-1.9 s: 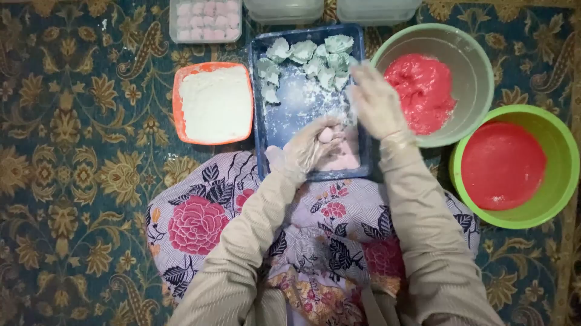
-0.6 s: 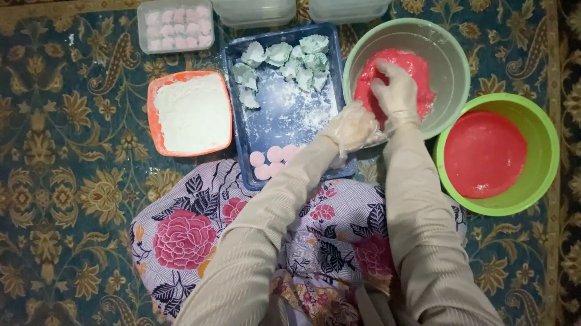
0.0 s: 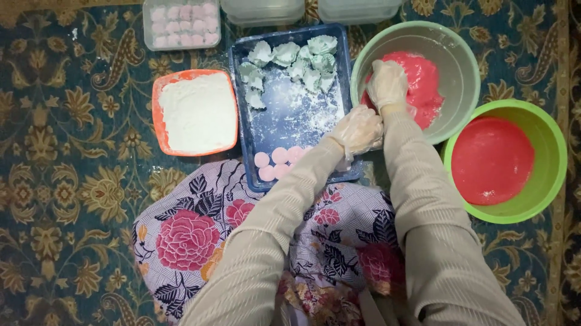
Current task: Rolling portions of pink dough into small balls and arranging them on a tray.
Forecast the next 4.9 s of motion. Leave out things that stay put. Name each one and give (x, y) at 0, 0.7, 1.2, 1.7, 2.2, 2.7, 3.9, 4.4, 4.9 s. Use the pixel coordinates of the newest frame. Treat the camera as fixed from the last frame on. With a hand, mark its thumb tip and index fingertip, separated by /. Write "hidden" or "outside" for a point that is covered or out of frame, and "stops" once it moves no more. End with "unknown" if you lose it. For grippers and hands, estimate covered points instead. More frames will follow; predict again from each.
small piece of bright pink dough: hidden (372, 97) (344, 100) (311, 113) (306, 124) (306, 117) (309, 124) (304, 124) (300, 117)
left hand: (385, 134)/(375, 130) (385, 124)/(378, 118) (340, 95)/(359, 87) (313, 111)/(308, 99) (321, 126)/(315, 114) (288, 109)/(298, 108) (306, 122)/(309, 117) (309, 122)/(308, 117) (279, 109)/(280, 110)
right hand: (377, 75)/(375, 72) (385, 102)/(393, 94) (333, 115)/(343, 94) (324, 118)/(320, 101) (307, 129)/(310, 119) (333, 97)/(330, 87) (299, 124)/(306, 101) (294, 126)/(301, 118) (311, 117)/(316, 107)

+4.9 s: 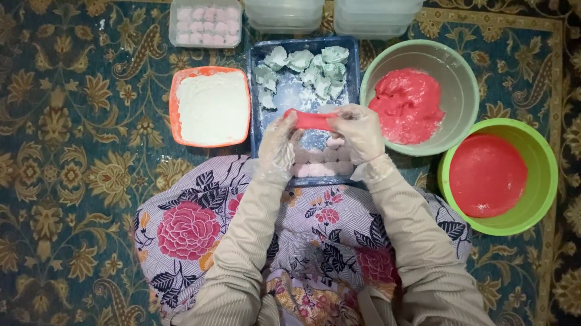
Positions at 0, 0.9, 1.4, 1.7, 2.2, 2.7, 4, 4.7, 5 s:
left hand: (295, 111)/(295, 114) (310, 117)/(308, 112) (316, 128)/(308, 109) (309, 128)/(308, 121) (317, 117)/(322, 111) (314, 114)/(316, 109) (312, 119)/(312, 113) (320, 126)/(313, 109) (320, 127)/(315, 119)
right hand: (326, 120)/(331, 112) (331, 107)/(327, 93) (310, 126)/(319, 116) (331, 106)/(333, 105) (313, 121)/(315, 111) (307, 122)/(311, 107) (311, 122)/(319, 106) (312, 121)/(316, 115) (336, 101)/(341, 97)

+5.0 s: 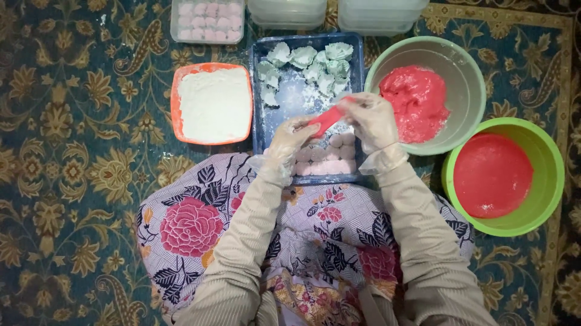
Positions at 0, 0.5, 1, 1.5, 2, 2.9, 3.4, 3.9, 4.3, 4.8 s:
small piece of bright pink dough: (328, 119) (308, 122) (322, 118) (320, 114) (311, 121) (314, 118) (315, 103) (310, 114) (315, 119) (298, 108)
left hand: (323, 126)/(318, 118) (305, 107)/(309, 113) (317, 115)/(316, 111) (304, 110)/(305, 110) (301, 114)/(313, 114) (313, 113)/(312, 109) (304, 109)/(303, 105) (303, 107)/(306, 106) (320, 111)/(316, 110) (277, 94)/(274, 96)
right hand: (340, 99)/(345, 95) (309, 124)/(304, 120) (308, 124)/(314, 111) (331, 106)/(338, 101) (315, 121)/(313, 115) (315, 121)/(318, 112) (340, 101)/(338, 87) (325, 110)/(332, 86) (308, 124)/(311, 115) (321, 111)/(325, 108)

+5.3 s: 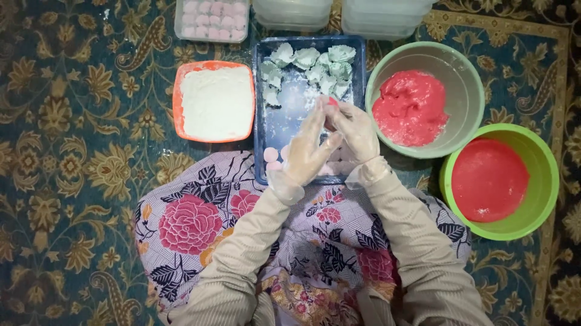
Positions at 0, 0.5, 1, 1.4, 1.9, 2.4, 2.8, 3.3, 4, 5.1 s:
small piece of bright pink dough: (331, 103) (322, 115) (328, 103) (319, 100) (324, 109) (325, 114) (318, 105) (331, 110) (330, 115) (326, 107)
left hand: (343, 130)/(327, 99) (333, 117)/(324, 111) (301, 100)/(301, 103) (310, 101)/(312, 98) (323, 110)/(319, 106) (315, 108)/(309, 102) (306, 103)/(298, 92) (310, 112)/(301, 96) (324, 127)/(319, 101) (322, 111)/(321, 105)
right hand: (330, 108)/(330, 105) (316, 119)/(327, 111) (353, 100)/(355, 94) (331, 118)/(319, 96) (320, 120)/(323, 102) (337, 115)/(343, 106) (336, 107)/(337, 102) (332, 106)/(338, 102) (320, 116)/(327, 109) (322, 116)/(332, 94)

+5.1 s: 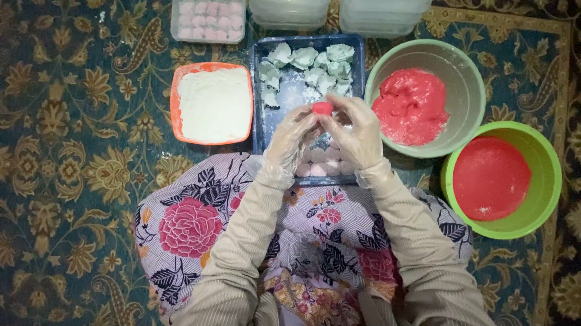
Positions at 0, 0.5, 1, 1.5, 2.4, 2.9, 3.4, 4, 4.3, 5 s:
small piece of bright pink dough: (322, 109) (319, 112) (326, 113) (325, 106) (320, 120) (319, 110) (333, 107) (323, 118) (330, 110) (316, 112)
left hand: (318, 113)/(318, 107) (321, 110)/(320, 105) (309, 108)/(309, 105) (311, 106)/(317, 100) (323, 116)/(319, 113) (288, 104)/(287, 106) (338, 132)/(329, 103) (321, 118)/(315, 112) (307, 108)/(307, 108) (310, 109)/(311, 106)
right hand: (319, 118)/(328, 96) (314, 123)/(317, 102) (337, 112)/(346, 100) (340, 102)/(341, 92) (319, 124)/(324, 115) (342, 107)/(347, 102) (319, 115)/(330, 99) (329, 114)/(336, 104) (352, 98)/(357, 91) (325, 114)/(338, 80)

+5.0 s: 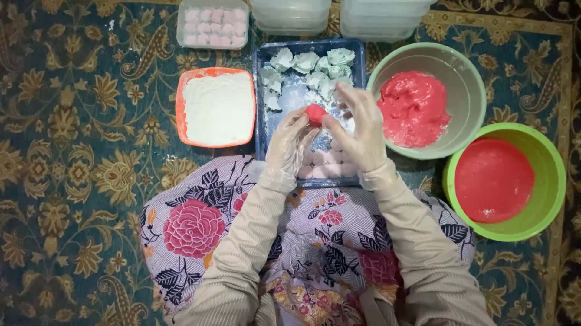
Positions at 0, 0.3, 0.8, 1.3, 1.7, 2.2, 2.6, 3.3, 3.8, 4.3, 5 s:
small piece of bright pink dough: (315, 114) (320, 119) (321, 111) (324, 119) (317, 120) (325, 121) (332, 113) (316, 119) (318, 123) (318, 117) (322, 120)
left hand: (309, 111)/(310, 108) (327, 119)/(317, 106) (297, 103)/(294, 105) (325, 118)/(323, 109) (321, 121)/(312, 109) (324, 123)/(319, 114) (316, 119)/(312, 113) (312, 111)/(309, 109) (319, 131)/(317, 120) (305, 117)/(301, 110) (322, 117)/(318, 109)
right hand: (324, 115)/(336, 83) (315, 129)/(318, 116) (343, 107)/(346, 98) (321, 123)/(322, 106) (329, 112)/(332, 93) (332, 117)/(332, 110) (356, 97)/(357, 96) (324, 114)/(331, 93) (317, 126)/(320, 116) (336, 111)/(341, 103) (332, 112)/(330, 91)

